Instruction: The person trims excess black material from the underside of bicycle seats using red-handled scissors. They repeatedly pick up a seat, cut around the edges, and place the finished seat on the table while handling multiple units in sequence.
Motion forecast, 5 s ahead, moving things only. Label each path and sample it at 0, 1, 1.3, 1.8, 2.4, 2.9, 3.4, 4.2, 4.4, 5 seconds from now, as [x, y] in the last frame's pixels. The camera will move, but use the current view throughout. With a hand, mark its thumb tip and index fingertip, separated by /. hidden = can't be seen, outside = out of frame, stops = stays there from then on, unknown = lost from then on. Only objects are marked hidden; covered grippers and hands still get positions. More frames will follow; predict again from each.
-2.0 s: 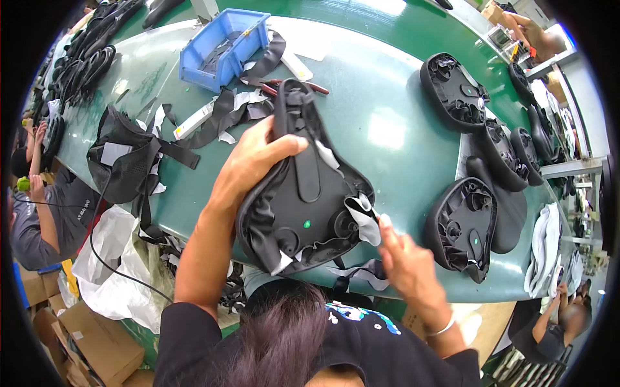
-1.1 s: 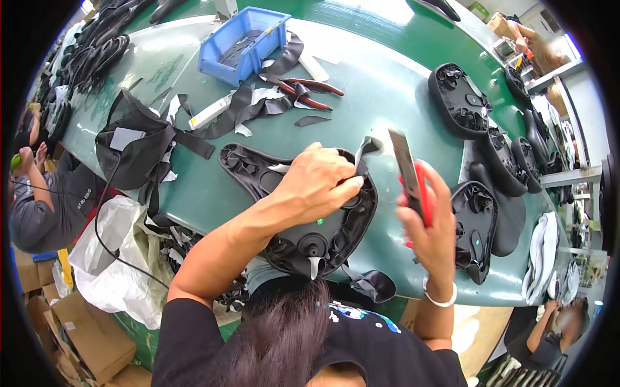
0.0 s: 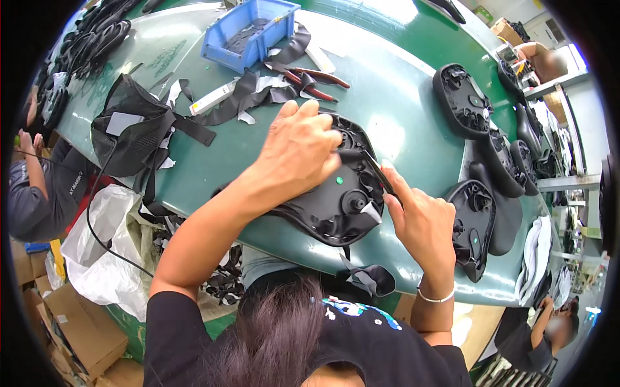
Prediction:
red utility knife: [386, 182] [411, 209] [405, 227] [393, 282] [526, 130] [505, 93] [380, 235] [414, 233] [385, 165] [388, 193]
black bicycle seat with green sticker: [320, 184] [334, 241] [326, 246] [354, 1] stops
black bicycle seat with green sticker: hidden hidden hidden hidden [515, 82] [504, 65] [339, 148] [313, 192] [307, 197] [316, 200]
black and white offcut strip: [347, 155] [345, 171] [336, 101] [156, 93] [296, 136] hidden hidden hidden hidden hidden
black and white offcut strip: hidden hidden hidden hidden hidden hidden hidden [367, 190] [363, 183] [360, 154]
left hand: [333, 153]/[324, 150] [357, 174]/[335, 164] [349, 49]/[354, 70] [177, 64]/[185, 57] [372, 202]/[379, 194] [381, 120]/[376, 125] [326, 99]/[327, 105] [290, 153]/[286, 140] [280, 163]/[260, 141] [361, 161]/[352, 164]
right hand: [391, 201]/[389, 164] [419, 224]/[407, 189] [415, 249]/[408, 214] [385, 298]/[402, 267] [525, 117]/[528, 119] [512, 81]/[514, 83] [388, 240]/[385, 211] [393, 245]/[410, 211] [390, 184]/[408, 146] [392, 221]/[393, 184]

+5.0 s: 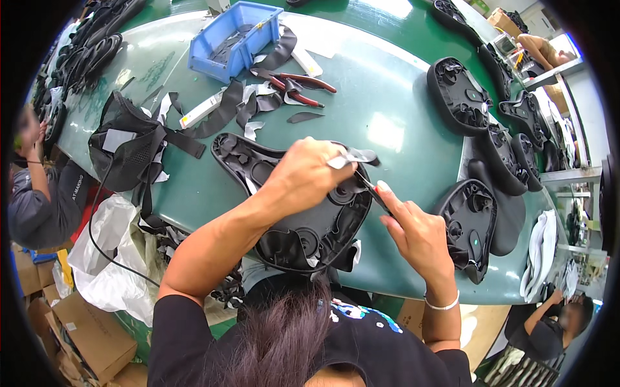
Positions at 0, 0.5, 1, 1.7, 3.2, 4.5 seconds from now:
red utility knife: [380, 198] [386, 201] [409, 205] [392, 185] [406, 218] [519, 98]
black bicycle seat with green sticker: [302, 211] [302, 202] [299, 208] [307, 180] [322, 231] outside
black bicycle seat with green sticker: [525, 116] [525, 116] [525, 116] [525, 116] [525, 116] [467, 72]
black and white offcut strip: [353, 158] [272, 48] [271, 57] stops
left hand: [348, 168]/[340, 171] [304, 114]/[282, 104] [301, 156]/[289, 154] [351, 159]/[347, 156] [309, 145]/[281, 112] outside
right hand: [385, 227]/[383, 189] [388, 224]/[389, 188] [384, 230]/[405, 187] [393, 197]/[396, 162] [378, 242]/[405, 207] [510, 89]/[513, 98]

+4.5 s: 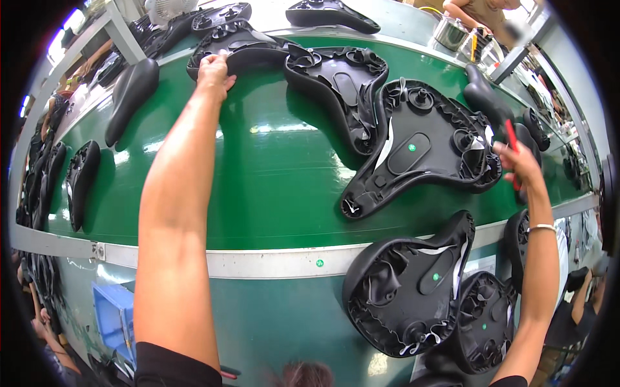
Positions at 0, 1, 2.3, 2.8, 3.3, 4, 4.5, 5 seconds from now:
red utility knife: [512, 150] [525, 347] [388, 203] [524, 162] [451, 98] [474, 162] [523, 382] outside
black bicycle seat with green sticker: [426, 145] [493, 369] hidden hidden hidden hidden hidden hidden
black bicycle seat with untrimmed edges: [235, 53] [427, 368] hidden hidden hidden hidden hidden hidden
black bicycle seat with white-edged trim: hidden [168, 152] [186, 166] [409, 384] stops
black bicycle seat with green sticker: [341, 89] [341, 89] [328, 187] outside stops
plain black bicycle seat: [528, 155] [528, 155] [528, 155] [528, 155] [528, 155] [322, 297] [265, 333] [301, 373]
smooth black bicycle seat: [486, 97] [486, 97] [486, 97] [486, 97] [434, 87] [493, 153] [454, 269] [454, 269]
left hand: [226, 50]/[220, 57] [416, 340]/[402, 323] [207, 178]/[208, 177] outside [311, 366]/[304, 369] [343, 385]/[330, 342] outside outside
right hand: [497, 142]/[501, 148] [506, 362]/[516, 347] [398, 238]/[398, 212] [515, 177]/[512, 149] [436, 86]/[438, 83] [462, 184]/[476, 173] outside/[513, 370] outside

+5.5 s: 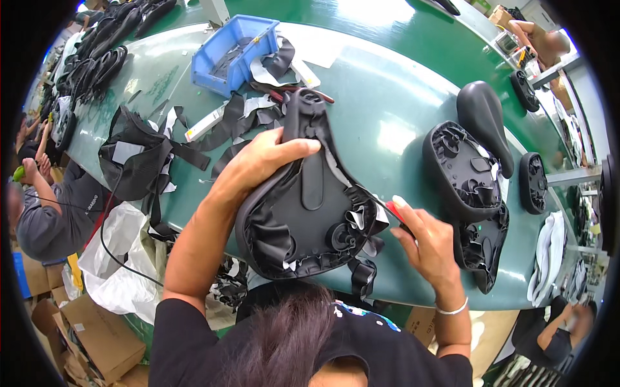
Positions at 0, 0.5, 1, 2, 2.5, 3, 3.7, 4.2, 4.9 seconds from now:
red utility knife: [395, 213] [376, 273] [414, 163] [369, 220] [386, 194] [397, 240] [388, 217] [408, 232] [423, 206]
plain black bicycle seat: [308, 203] [305, 223] [304, 211] [302, 204] [317, 187] [338, 268] [350, 250] [343, 260] [344, 233]
left hand: [315, 145]/[314, 149] [287, 170]/[286, 170] [274, 199]/[251, 169] [256, 129]/[284, 116] [253, 103]/[288, 109] [163, 144]/[169, 167] [333, 276]/[316, 273] [226, 216]/[218, 215] [309, 209]/[309, 183]
right hand: [394, 228]/[394, 197] [371, 289]/[388, 254] [383, 192]/[403, 155] [375, 251]/[381, 214] [404, 224]/[394, 190] [423, 259]/[408, 229] [414, 229]/[388, 207] [425, 251]/[399, 222] [388, 234]/[420, 191]

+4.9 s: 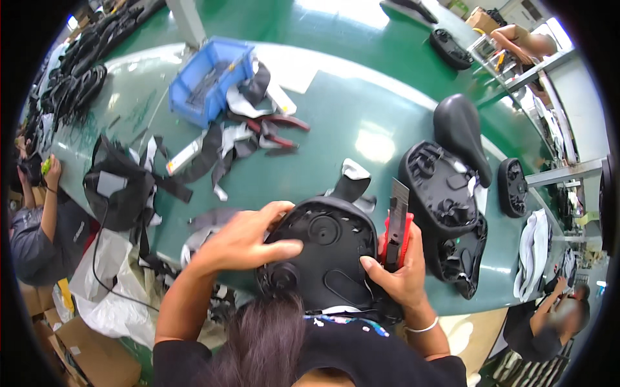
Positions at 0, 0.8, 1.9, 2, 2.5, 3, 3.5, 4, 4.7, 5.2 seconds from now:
red utility knife: [397, 230] [442, 58] [389, 228] [377, 235] [387, 224] [376, 218] [356, 255] [360, 257] [396, 240] [392, 227]
plain black bicycle seat: [325, 256] [251, 19] stops
black bicycle seat with green sticker: [450, 48] [438, 40] [302, 213] [300, 213] [286, 238] [283, 238] [295, 241] [295, 222] [339, 258] [327, 211]
left hand: [289, 241]/[288, 214] [361, 159]/[358, 155] [317, 172]/[311, 165] [306, 176]/[302, 168] [266, 214]/[259, 195] [343, 221]/[332, 212] [302, 176]/[308, 192] [298, 148]/[288, 156] [128, 175]/[131, 160] [307, 221]/[294, 186]
right hand: [364, 259]/[394, 216] [433, 51]/[441, 51] [386, 247]/[378, 219] [380, 260]/[378, 230] [365, 246]/[391, 210] [358, 244]/[371, 203] [361, 277]/[361, 246] [367, 271]/[367, 238] [408, 258]/[399, 229] [391, 249]/[395, 216]

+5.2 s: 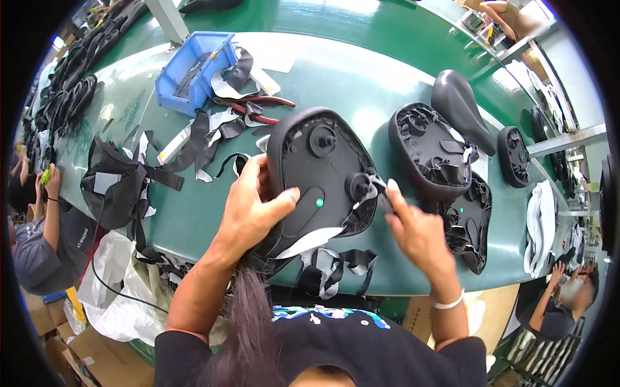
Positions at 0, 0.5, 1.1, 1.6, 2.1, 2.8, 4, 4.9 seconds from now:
red utility knife: [389, 196] [396, 257] [390, 183] [370, 238] [356, 207] [401, 191] [387, 203] [391, 168]
black bicycle seat with white-edged trim: [431, 152] [431, 152] [431, 152] [431, 152] [431, 152] [431, 152] [297, 197] [295, 228]
black bicycle seat with green sticker: [318, 184] [309, 208] [314, 215] [307, 208] [295, 231] [301, 217] [299, 18] [299, 18]
left hand: [296, 192]/[281, 160] [306, 253]/[275, 211] [329, 172]/[314, 170] [254, 124]/[267, 126] [217, 140]/[235, 156] [255, 173]/[245, 178] [304, 137]/[298, 144] [279, 208]/[261, 180]
right hand: [391, 221]/[391, 184] [387, 260]/[404, 231] [386, 197]/[392, 164] [376, 264]/[376, 231] [352, 223]/[356, 201] [381, 209]/[399, 181] [388, 228]/[379, 197] [372, 193]/[384, 156]

